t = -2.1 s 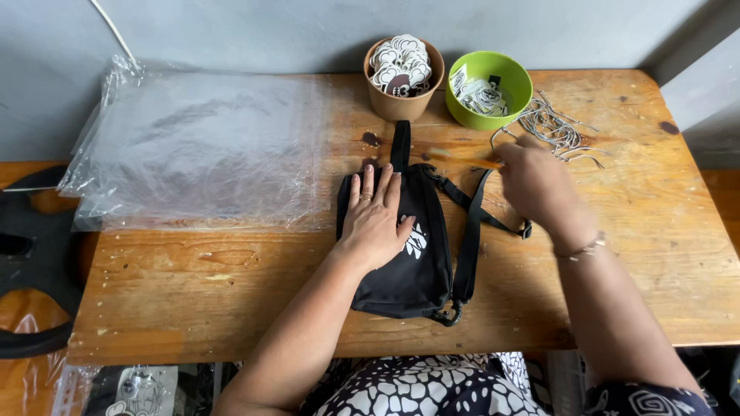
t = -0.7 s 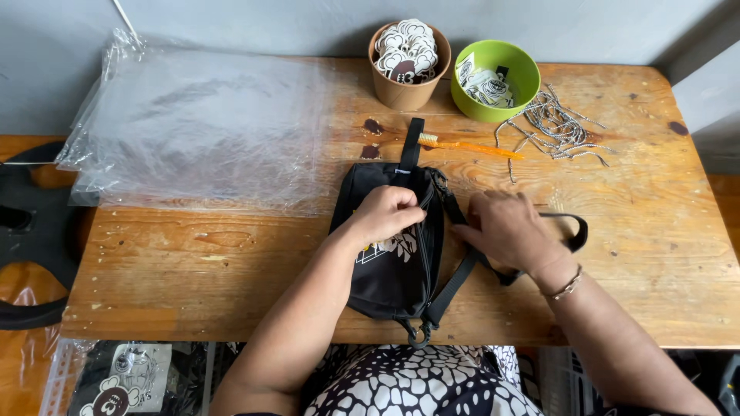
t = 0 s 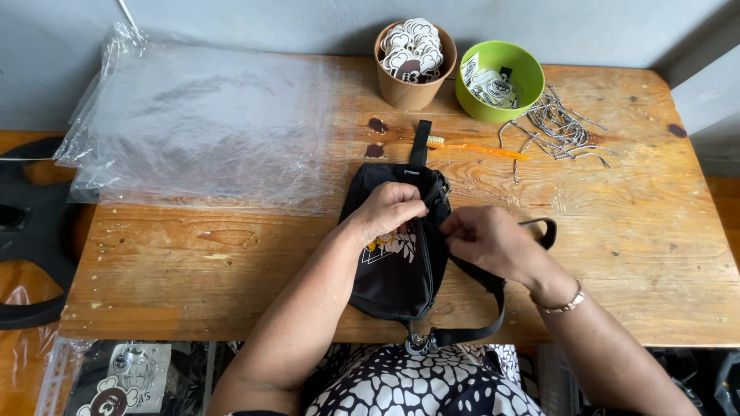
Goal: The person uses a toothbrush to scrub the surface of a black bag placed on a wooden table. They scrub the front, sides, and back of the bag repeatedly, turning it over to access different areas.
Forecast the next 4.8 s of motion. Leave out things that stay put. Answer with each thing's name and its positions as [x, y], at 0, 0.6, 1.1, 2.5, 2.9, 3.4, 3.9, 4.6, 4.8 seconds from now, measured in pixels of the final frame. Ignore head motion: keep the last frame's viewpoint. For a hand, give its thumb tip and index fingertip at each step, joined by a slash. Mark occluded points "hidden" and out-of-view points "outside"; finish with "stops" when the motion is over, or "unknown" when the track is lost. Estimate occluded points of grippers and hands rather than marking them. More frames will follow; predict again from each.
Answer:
black printed bag with strap: [393, 245] [386, 238] [386, 238] [386, 239] [386, 237] [387, 237] [386, 236] stops
left hand: [425, 209]/[418, 215] [428, 202]/[416, 211] [423, 197]/[414, 206] [436, 203]/[419, 209] [436, 203]/[421, 209] [427, 205]/[426, 192] [424, 201]/[423, 190] stops
right hand: [449, 249]/[445, 242] [431, 238]/[420, 238] [439, 240]/[428, 244] [452, 270]/[459, 258] [457, 276]/[465, 261] [449, 226]/[437, 223] [439, 213]/[443, 205] [437, 240]/[433, 192] [427, 257]/[414, 239]

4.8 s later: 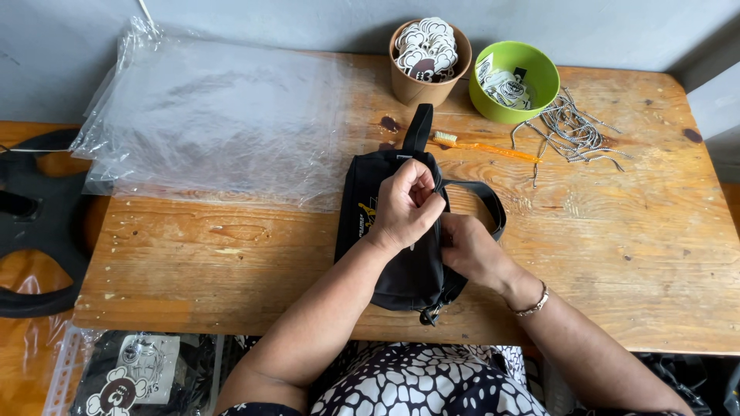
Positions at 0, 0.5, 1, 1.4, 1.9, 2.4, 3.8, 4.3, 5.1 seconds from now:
left hand: [438, 197]/[433, 192] [416, 172]/[419, 171] [431, 183]/[430, 165] [448, 194]/[436, 166] [438, 183]/[421, 163] [454, 196]/[424, 170] [463, 206]/[429, 177] [458, 201]/[430, 176] [446, 197]/[426, 162]
right hand: [437, 255]/[424, 237] [440, 224]/[425, 226] [437, 177]/[392, 214] [435, 163]/[395, 194] [482, 214]/[502, 186] [467, 203]/[464, 183] [448, 219]/[442, 218] [464, 206]/[446, 206] [468, 198]/[433, 191]

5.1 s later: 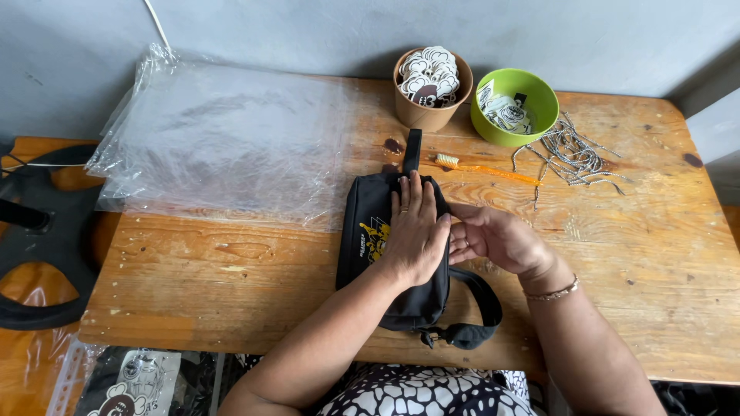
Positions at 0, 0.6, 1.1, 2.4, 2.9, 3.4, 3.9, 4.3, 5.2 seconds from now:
left hand: [448, 219]/[429, 184] [437, 215]/[425, 183] [432, 210]/[411, 175] [437, 225]/[418, 181] [443, 245]/[414, 177] [434, 227]/[426, 218] [427, 223]/[423, 218] [427, 221]/[422, 216] [434, 227]/[429, 220]
right hand: [469, 220]/[435, 212] [455, 208]/[432, 215] [483, 183]/[416, 198] [459, 293]/[461, 264] [482, 259]/[466, 245] [487, 260]/[470, 224] [433, 231]/[436, 218] [433, 232]/[431, 221] [422, 228]/[423, 229]

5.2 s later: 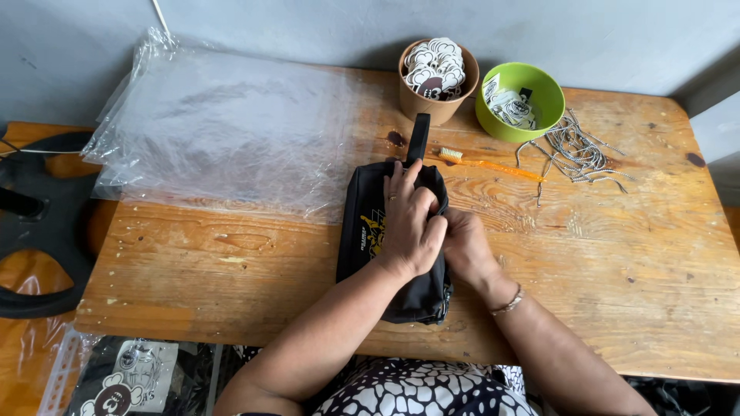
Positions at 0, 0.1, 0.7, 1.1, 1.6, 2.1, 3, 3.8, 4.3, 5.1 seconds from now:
black printed bag with strap: [393, 243] [392, 241] [389, 243] [390, 243] [388, 243] [388, 242] [405, 242] [407, 241] stops
left hand: [436, 222]/[432, 215] [439, 224]/[432, 216] [424, 195]/[423, 193] [424, 195]/[422, 191] [425, 195]/[421, 189] [427, 200]/[423, 188] [431, 195]/[426, 177] [437, 203]/[421, 180] [440, 212]/[425, 180] [443, 227]/[425, 179]
right hand: [424, 223]/[425, 224] [425, 222]/[423, 222] [416, 255]/[408, 233] [407, 258]/[415, 247] [418, 264]/[413, 243] [420, 271]/[410, 244] [422, 253]/[419, 232] [420, 258]/[420, 233] [426, 254]/[434, 228] [441, 227]/[459, 179]

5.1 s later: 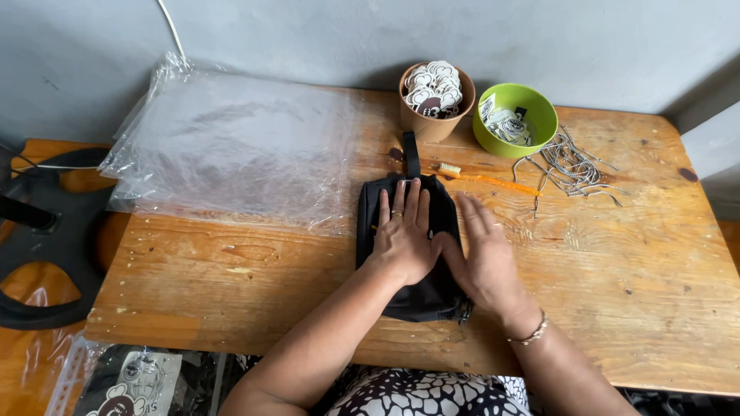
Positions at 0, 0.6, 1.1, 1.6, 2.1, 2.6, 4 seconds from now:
black printed bag with strap: [409, 248] [409, 249] [441, 275] [443, 274] [443, 278] [447, 252] [448, 242]
orange toothbrush: [489, 181] [489, 181] [489, 181] [489, 181] [480, 181] [506, 199] [526, 217]
left hand: [443, 239]/[425, 193] [434, 244]/[424, 196] [432, 229]/[412, 218] [427, 225]/[415, 210] [425, 222]/[406, 224] [417, 201]/[404, 209] [410, 200]/[404, 206]
right hand: [440, 239]/[457, 192] [414, 252]/[428, 205] [451, 224]/[456, 198] [462, 216]/[461, 197] [454, 188]/[453, 183] [478, 180]/[473, 172] [500, 204]/[495, 202]

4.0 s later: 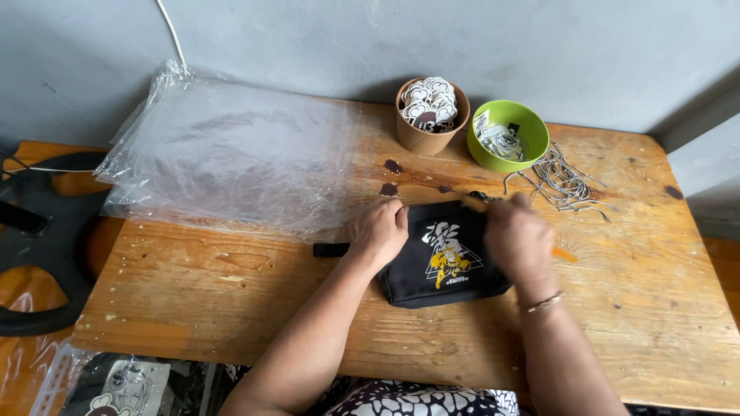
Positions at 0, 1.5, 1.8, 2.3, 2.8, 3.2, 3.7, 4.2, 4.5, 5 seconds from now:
black printed bag with strap: [443, 253] [429, 255] [432, 255] [423, 256] [425, 259] [427, 257] [430, 259] [434, 266] stops
orange toothbrush: [519, 230] [495, 234] [523, 228] [520, 234] [526, 269] [508, 254] [546, 228] [515, 239] [534, 234] [541, 239]
left hand: [406, 211]/[400, 216] [453, 245]/[427, 212] [452, 245]/[429, 211] [440, 250]/[432, 207] [455, 269]/[445, 217] [453, 272]/[442, 206] [453, 282]/[441, 188] [461, 284]/[444, 184] stops
right hand: [494, 217]/[489, 214] [466, 224]/[460, 220] [496, 210]/[495, 203] [487, 224]/[485, 218] [505, 270]/[498, 266] [477, 260]/[473, 253] [510, 216]/[511, 211] [479, 228]/[473, 223] [502, 223]/[498, 221] [509, 227]/[506, 223]

